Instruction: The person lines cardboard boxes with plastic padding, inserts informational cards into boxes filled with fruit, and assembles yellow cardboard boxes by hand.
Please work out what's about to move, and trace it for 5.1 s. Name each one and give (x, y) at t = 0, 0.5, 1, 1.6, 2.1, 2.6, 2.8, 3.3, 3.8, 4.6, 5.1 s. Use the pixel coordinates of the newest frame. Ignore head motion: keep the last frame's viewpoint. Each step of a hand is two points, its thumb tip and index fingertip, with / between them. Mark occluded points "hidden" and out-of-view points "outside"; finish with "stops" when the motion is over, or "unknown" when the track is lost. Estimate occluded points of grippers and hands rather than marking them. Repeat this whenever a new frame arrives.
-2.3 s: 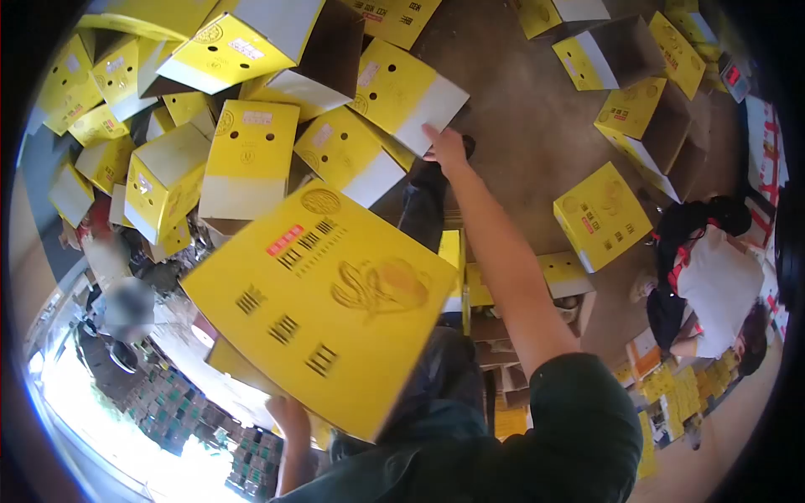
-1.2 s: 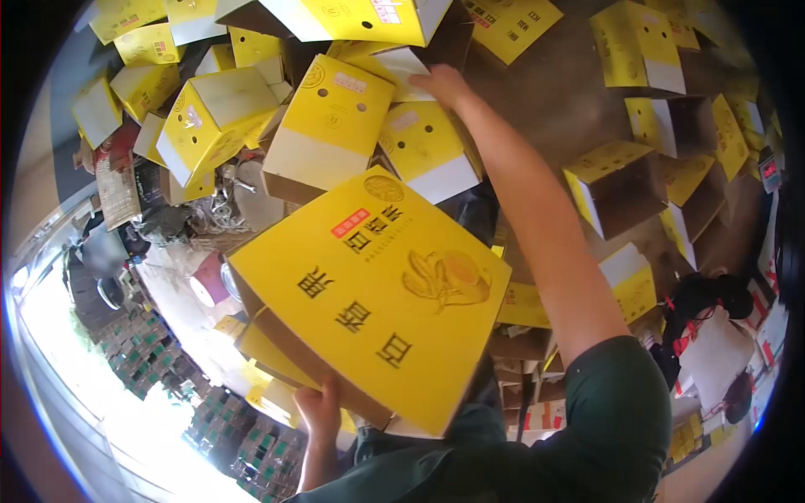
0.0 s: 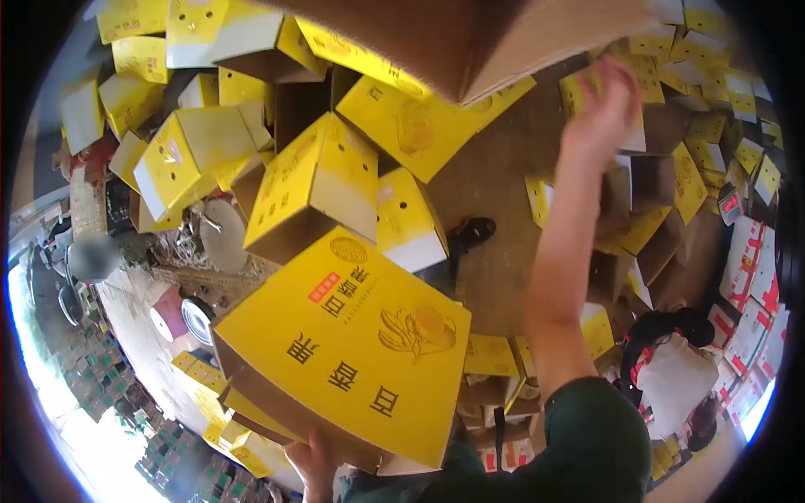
pair of yellow cardboard boxes: (337, 358) (385, 369) (405, 352) (418, 305) (418, 314) (415, 342) (395, 333) (362, 304) (408, 334) (498, 321) (498, 293)
yellow cardboard box: (226, 35) (226, 35) (226, 35) outside outside (692, 182) (628, 329) (537, 339) (507, 288) (604, 271) (604, 271)
yellow cardboard box: hidden (410, 20) (340, 82) stops
left hand: (314, 427)/(321, 434) (348, 444)/(346, 456) (374, 447)/(359, 462) (379, 408)/(369, 429) (384, 415)/(372, 435) (351, 407)/(336, 418) (341, 403)/(318, 417) (302, 370)/(279, 382) (358, 408)/(354, 390) (480, 409)/(473, 382) (479, 400)/(457, 400)
right hand: (618, 77)/(617, 66) (451, 64)/(421, 26) (354, 22)/outside (343, 26)/(331, 3) outside (686, 289)/(697, 287) (571, 386)/(577, 382) (499, 384)/(505, 384) (506, 323)/(513, 321) (529, 275)/(527, 264) (601, 264)/(599, 262)

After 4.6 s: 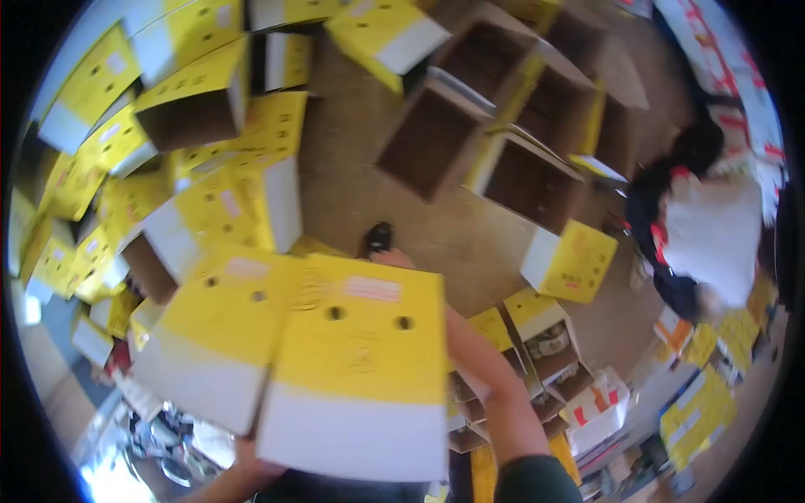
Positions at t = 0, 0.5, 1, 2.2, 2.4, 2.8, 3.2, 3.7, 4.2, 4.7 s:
pair of yellow cardboard boxes: (302, 362) (239, 356) (292, 339) (270, 391) (270, 411) (276, 407) (305, 375) (299, 401) (276, 389) (257, 367)
yellow cardboard box: (386, 38) (386, 38) (380, 31) (446, 3) stops
yellow cardboard box: (189, 233) (189, 233) (189, 233) (187, 259) (199, 264) (248, 209) (372, 69) (382, 82) stops
yellow cardboard box: (195, 98) (195, 98) (195, 98) (195, 98) (195, 98) (195, 98) (195, 98) (196, 108) (231, 132) (475, 118)
left hand: (303, 441)/(296, 420) (241, 436)/(234, 436) (272, 421)/(281, 431) (282, 458)/(295, 477) (274, 455)/(287, 469) (275, 445)/(290, 458) (308, 445)/(320, 458) (316, 462)/(329, 474) (283, 446)/(295, 461) (248, 420)/(260, 435)
right hand: (378, 279)/(373, 268) (451, 209)/(455, 206) (399, 38)/(406, 49) (182, 316)/(169, 308) (200, 308)/(188, 293) (235, 277)/(221, 272) (333, 126)/(351, 120) (203, 107)/(186, 71) (238, 102)/(248, 90) (522, 197)/(517, 213)

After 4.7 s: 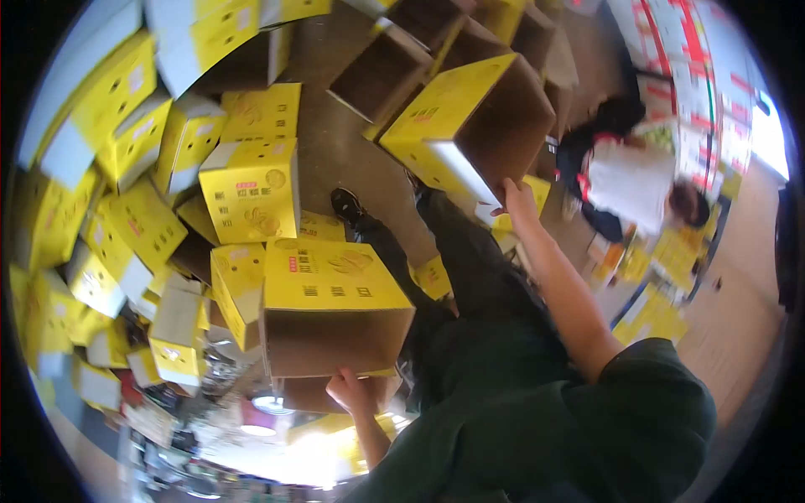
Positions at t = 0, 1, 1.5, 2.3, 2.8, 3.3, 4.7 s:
pair of yellow cardboard boxes: (333, 321) (293, 304) (293, 300) (293, 280) (353, 253) (442, 261) (587, 333)
yellow cardboard box: (472, 126) (444, 178) (450, 191) (450, 191) (450, 191) (450, 191) hidden
yellow cardboard box: (522, 201) (522, 201) (522, 201) (506, 202) (519, 190) (516, 166) (516, 166)
left hand: (341, 365)/(350, 376) (292, 333)/(295, 336) (278, 329)/(286, 333) (301, 322)/(296, 320) (354, 304)/(359, 318) (418, 310)/(396, 330) (573, 354)/(553, 336)
right hand: (505, 178)/(499, 184) (461, 200)/(466, 199) (469, 249)/(467, 249) (533, 205)/(541, 208) (515, 179)/(517, 176) (514, 303)/(509, 300) outside

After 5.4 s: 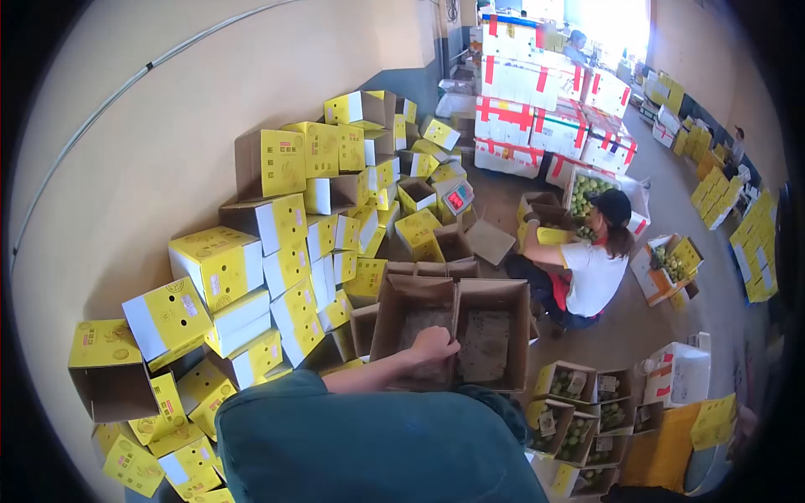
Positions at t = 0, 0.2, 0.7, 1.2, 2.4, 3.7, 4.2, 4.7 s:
pair of yellow cardboard boxes: (453, 334) (457, 334) (464, 334) (469, 339) (464, 331) (553, 153) (508, 239) (463, 310)

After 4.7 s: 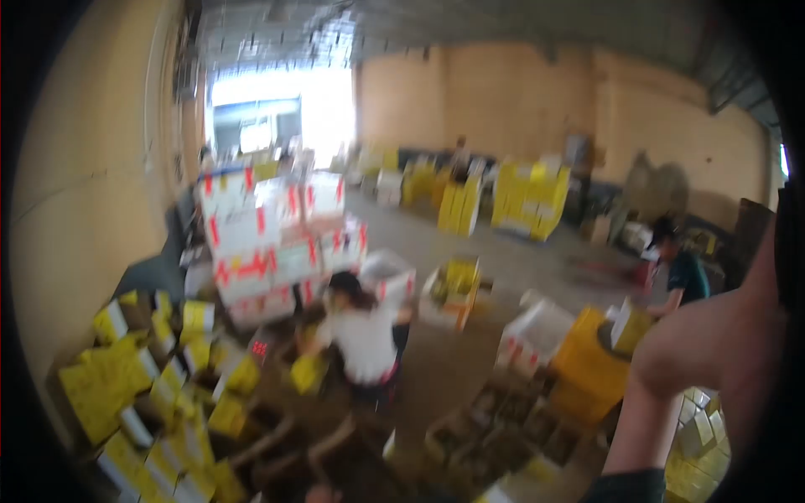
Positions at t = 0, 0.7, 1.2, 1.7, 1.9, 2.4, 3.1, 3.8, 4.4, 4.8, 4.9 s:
pair of yellow cardboard boxes: (308, 468) (330, 502) (354, 482) (361, 472) (358, 475) (336, 475) (346, 458) (384, 457) (397, 456) (392, 451) (395, 450)
left hand: (338, 492)/(331, 491) outside (359, 493)/outside (365, 483)/(355, 493) (362, 490)/(351, 500) (323, 484)/(311, 492) (333, 462)/(320, 466) (367, 466)/(353, 471) (403, 464)/(390, 470) (396, 467)/(392, 470) (407, 463)/(404, 466)

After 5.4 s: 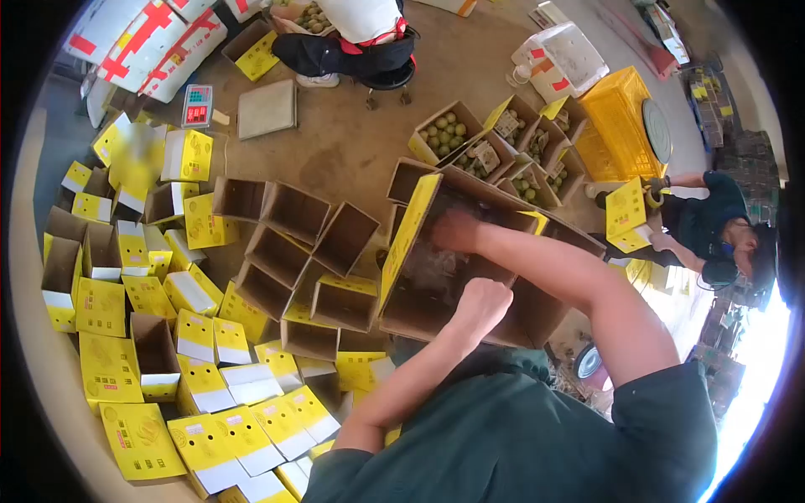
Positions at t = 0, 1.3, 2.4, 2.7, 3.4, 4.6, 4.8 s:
pair of yellow cardboard boxes: (484, 262) (466, 171) (436, 181) (440, 195) (443, 198) (428, 207) (425, 209)
clear plastic padding sheet: (434, 258) (466, 132) hidden hidden (466, 214) hidden hidden
left hand: (497, 302)/(494, 304) (477, 191)/(475, 198) (449, 199)/(443, 202) (454, 213)/(447, 215) (451, 214)/(444, 216) (454, 211)/(434, 216) (451, 213)/(439, 213)
right hand: (440, 245)/(441, 239) (462, 119)/(460, 115) (453, 190)/(450, 180) (460, 218)/(459, 210) (474, 204)/(475, 204) (452, 142)/(448, 146) (424, 190)/(420, 192)

